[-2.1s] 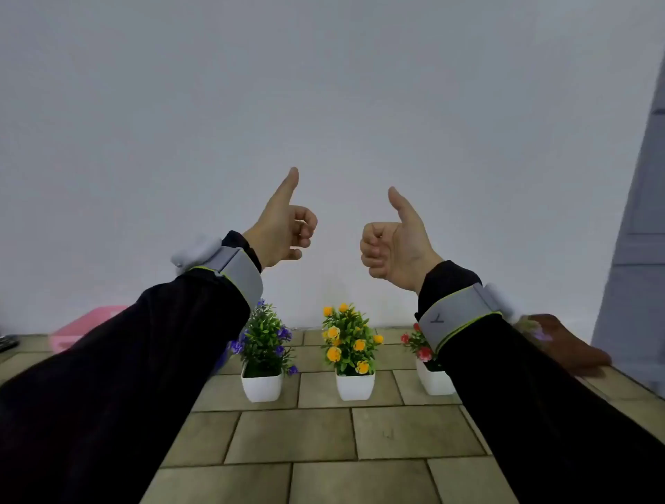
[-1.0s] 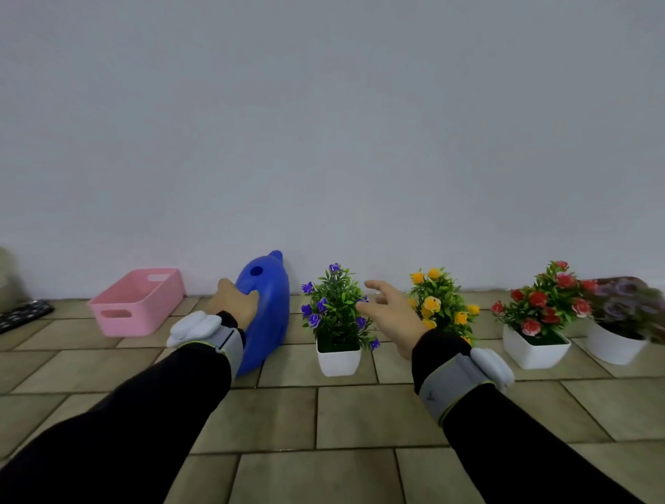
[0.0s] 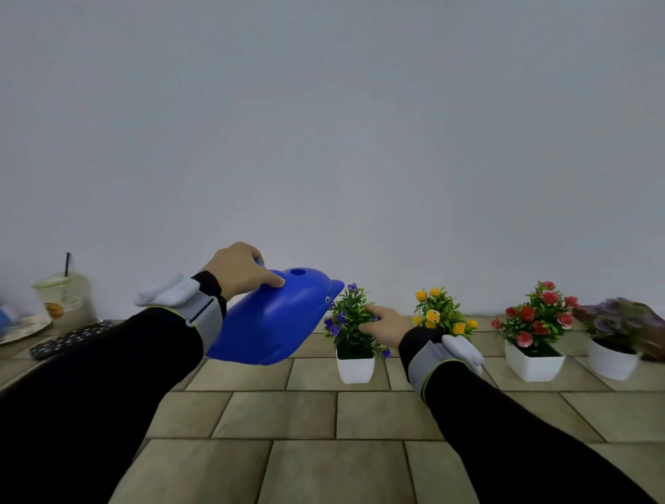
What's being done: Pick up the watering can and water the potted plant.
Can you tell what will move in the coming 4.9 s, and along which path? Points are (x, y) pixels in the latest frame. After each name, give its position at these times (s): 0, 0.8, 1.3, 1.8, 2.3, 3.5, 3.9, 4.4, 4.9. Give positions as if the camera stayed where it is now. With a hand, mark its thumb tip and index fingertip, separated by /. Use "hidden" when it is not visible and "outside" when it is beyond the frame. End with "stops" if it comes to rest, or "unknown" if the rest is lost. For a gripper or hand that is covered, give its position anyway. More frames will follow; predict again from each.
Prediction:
blue dolphin-shaped watering can: (274, 316) (286, 315) (285, 319) (294, 315) (381, 303) (450, 321) (456, 324) (468, 321) (537, 312)
left hand: (282, 281)/(265, 278) (295, 278)/(276, 274) (294, 280)/(275, 277) (300, 274)/(281, 272) (361, 263)/(343, 260) (415, 281)/(386, 275) (421, 282)/(391, 276) (428, 279)/(397, 274) (477, 272)/(451, 268)
right hand: (360, 327)/(367, 307) (360, 328)/(368, 305) (363, 328)/(369, 304) (367, 325)/(369, 301) (440, 299)/(441, 288) (462, 331)/(455, 311) (463, 331)/(455, 312) (464, 332)/(458, 312) (547, 310)/(542, 290)

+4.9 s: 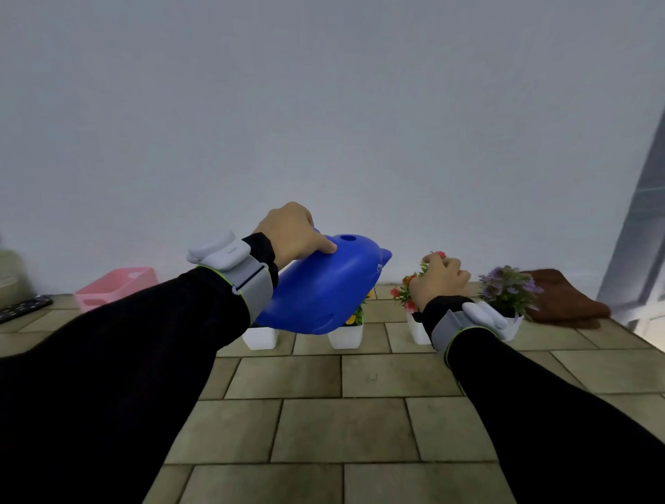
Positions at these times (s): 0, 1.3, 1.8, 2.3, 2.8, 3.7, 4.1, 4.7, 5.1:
blue dolphin-shaped watering can: (324, 285) (391, 272) (389, 272) (401, 266) (467, 258) (514, 274) (511, 276) (509, 274) (459, 239)
left hand: (333, 246)/(315, 242) (396, 238)/(372, 231) (396, 237)/(372, 230) (406, 227)/(381, 221) (461, 221)/(435, 216) (492, 239)/(481, 228) (492, 242)/(477, 230) (490, 239)/(471, 230) (435, 198)/(411, 198)
right hand: (425, 279)/(427, 260) (443, 284)/(440, 270) (445, 284)/(440, 270) (456, 279)/(449, 264) (522, 289)/(518, 274) (527, 303)/(516, 279) (530, 305)/(521, 280) (529, 297)/(519, 274) (486, 245)/(472, 235)

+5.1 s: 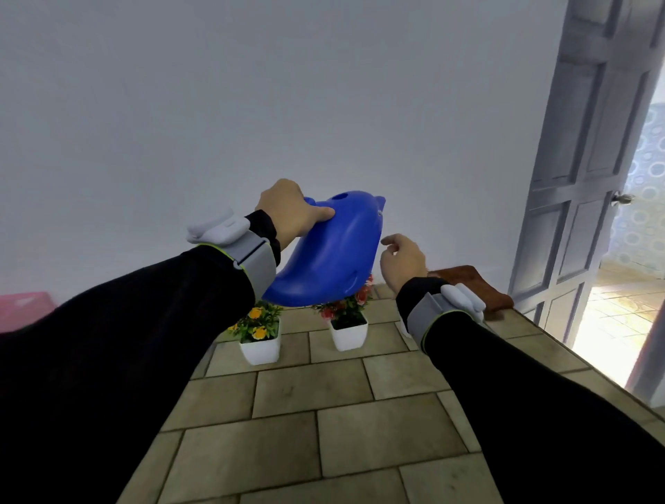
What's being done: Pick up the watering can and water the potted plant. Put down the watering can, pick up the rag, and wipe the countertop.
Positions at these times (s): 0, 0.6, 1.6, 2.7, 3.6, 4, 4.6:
blue dolphin-shaped watering can: (331, 249) (85, 243) (83, 312) (89, 311) stops
brown rag: (476, 289) (476, 289) (476, 289) (476, 289) (476, 289) (465, 291) (449, 323)
lavender plant in round white pot: (404, 333) (404, 333) (404, 333) (404, 333) (404, 333) (418, 297) (395, 280)
left hand: (324, 207)/(301, 207) (38, 211)/(23, 212) (60, 312)/(46, 312) (146, 230)/(159, 233) (430, 325)/(422, 330) (436, 320)/(424, 316) (414, 299)/(393, 291)
right hand: (383, 250)/(373, 240) (123, 261)/(134, 244) (128, 294)/(135, 280) (160, 257)/(168, 245) (458, 306)/(458, 295) (454, 308)/(452, 314) (406, 314)/(416, 301)

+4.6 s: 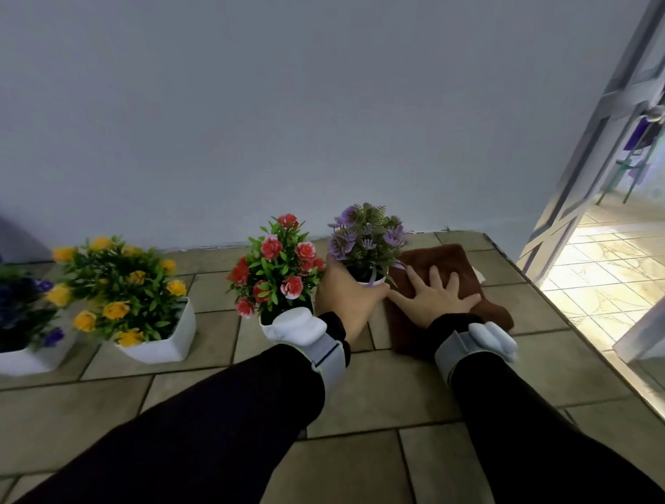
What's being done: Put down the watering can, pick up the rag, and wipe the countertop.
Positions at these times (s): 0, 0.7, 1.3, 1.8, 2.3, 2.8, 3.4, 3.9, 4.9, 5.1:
brown rag: (442, 299) (489, 325) (497, 338) (476, 392) (437, 416) (307, 386) (276, 433) (275, 473) (197, 473) (182, 452)
lavender plant in round white pot: (367, 247) (374, 250) (390, 278) stops
red-flowered plant in square white pot: (279, 275) (279, 275) (279, 275) (279, 275) (288, 276) (258, 233) (263, 262) (272, 277) (255, 286) (255, 286)
yellow-flowered plant in square white pot: (130, 300) (130, 300) (130, 300) (130, 300) (130, 300) (130, 300) (130, 300) (130, 300) (144, 296) (147, 279)
left hand: (390, 281)/(364, 261) (396, 283)/(384, 284) (416, 334)/(366, 294) (310, 323)/(251, 308) (321, 321)/(282, 283) (293, 286)/(250, 247) (294, 314)/(261, 273) (297, 320)/(273, 296) (185, 326)/(180, 332) (177, 320)/(176, 324)
right hand: (381, 292)/(400, 270) (452, 311)/(465, 286) (455, 321)/(470, 296) (427, 366)/(455, 339) (386, 390)/(414, 354) (254, 365)/(288, 323) (212, 468)/(226, 408) outside/(214, 467) (120, 457)/(191, 398) (96, 443)/(183, 383)

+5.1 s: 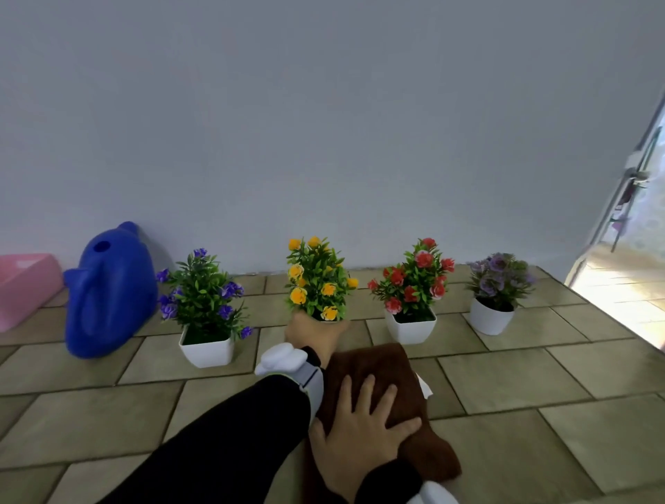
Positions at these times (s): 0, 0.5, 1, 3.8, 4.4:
brown rag: (374, 424) (329, 342) (354, 416) (242, 464) (252, 467)
yellow-flowered plant in square white pot: (318, 287) (285, 248) (309, 282) (309, 295) (309, 295)
left hand: (347, 320)/(333, 325) (313, 282)/(298, 289) (339, 316)/(324, 317) (245, 332)/(199, 326) (217, 407)/(212, 366)
right hand: (315, 411)/(350, 373) (279, 340)/(287, 313) (303, 470)/(296, 399) (163, 483)/(167, 460) outside/(215, 430)

